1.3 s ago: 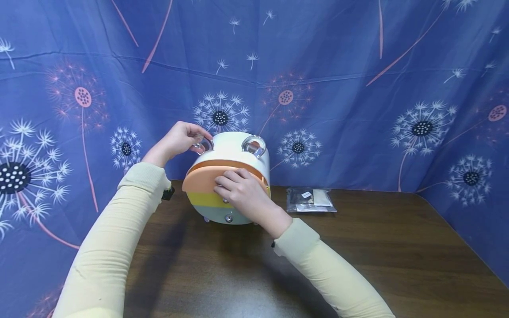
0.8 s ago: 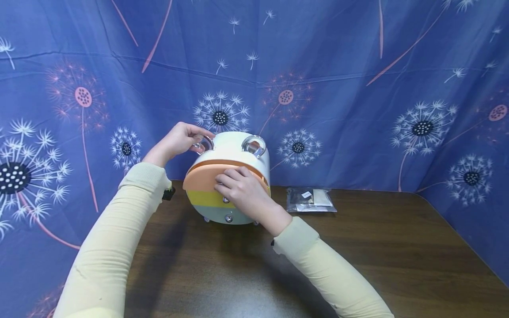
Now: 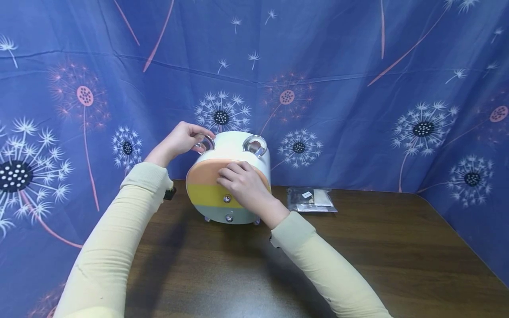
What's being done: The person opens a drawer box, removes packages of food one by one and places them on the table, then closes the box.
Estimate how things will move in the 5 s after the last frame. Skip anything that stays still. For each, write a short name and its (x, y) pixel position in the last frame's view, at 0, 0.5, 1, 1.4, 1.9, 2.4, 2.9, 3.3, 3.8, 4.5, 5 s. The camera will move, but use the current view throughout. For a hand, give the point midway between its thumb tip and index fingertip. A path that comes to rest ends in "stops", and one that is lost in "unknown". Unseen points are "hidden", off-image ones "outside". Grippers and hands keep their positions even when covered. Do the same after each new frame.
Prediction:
right hand: (222, 181) (223, 180) (224, 182) (225, 191) (225, 202) (226, 200) (226, 197) (227, 198) (227, 199) (227, 202) (226, 206)

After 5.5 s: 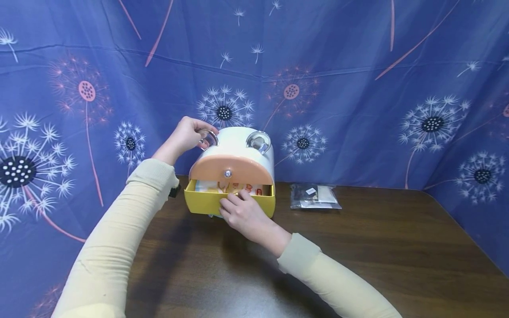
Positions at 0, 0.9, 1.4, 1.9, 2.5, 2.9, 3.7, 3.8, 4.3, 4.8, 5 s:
yellow drawer: (229, 200) (229, 205) (228, 208) (228, 209) (227, 209) stops
right hand: (227, 207) (226, 216) (224, 221) (222, 221) (221, 223) (221, 225) (219, 227) (219, 228) (235, 204) (239, 206) (240, 206)

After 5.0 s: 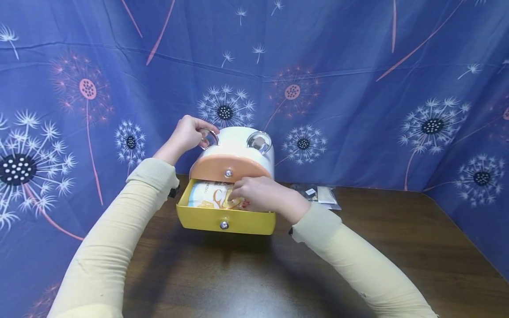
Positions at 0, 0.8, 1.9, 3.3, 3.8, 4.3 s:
right hand: (240, 206) (228, 205) (225, 200) (222, 190) (224, 186) (225, 184)

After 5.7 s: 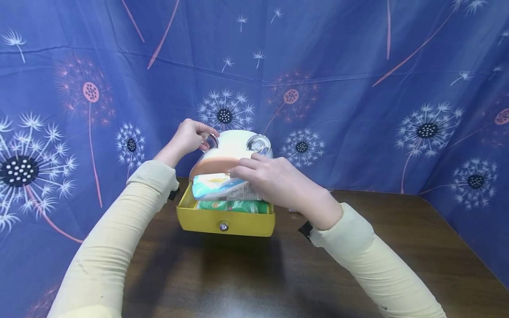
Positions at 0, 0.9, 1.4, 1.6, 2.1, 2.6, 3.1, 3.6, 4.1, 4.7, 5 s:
white and blue snack package: (231, 187) (271, 174) (294, 172) (302, 173) (324, 170) (339, 173) (353, 177) (362, 182) (368, 189) (368, 199) (368, 203)
right hand: (243, 177) (291, 165) (314, 163) (323, 164) (347, 161) (363, 164) (376, 171) (385, 178) (389, 185) (383, 194) (383, 198)

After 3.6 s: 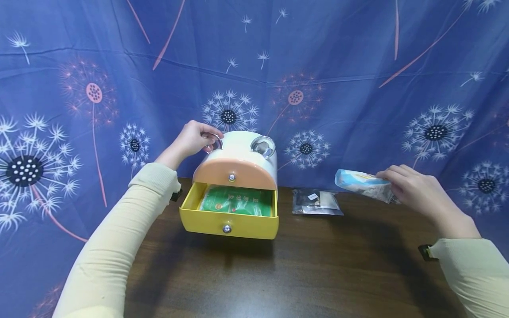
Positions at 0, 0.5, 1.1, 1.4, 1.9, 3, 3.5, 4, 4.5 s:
white and blue snack package: (368, 185) (371, 192) (368, 202) (368, 206) (370, 207) (368, 202) (367, 202) (366, 201) (359, 203)
right hand: (392, 182) (396, 188) (390, 198) (390, 202) (390, 208) (389, 205) (388, 205) (388, 208) (389, 211)

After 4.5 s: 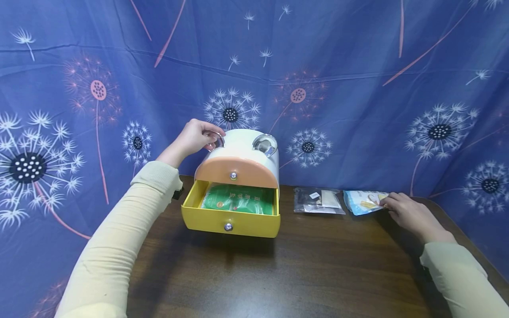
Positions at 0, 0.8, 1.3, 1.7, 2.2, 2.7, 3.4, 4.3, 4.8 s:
right hand: (392, 211) (384, 206) (375, 204) (369, 201) (356, 200) (342, 197) (320, 192) (297, 194) (277, 194)

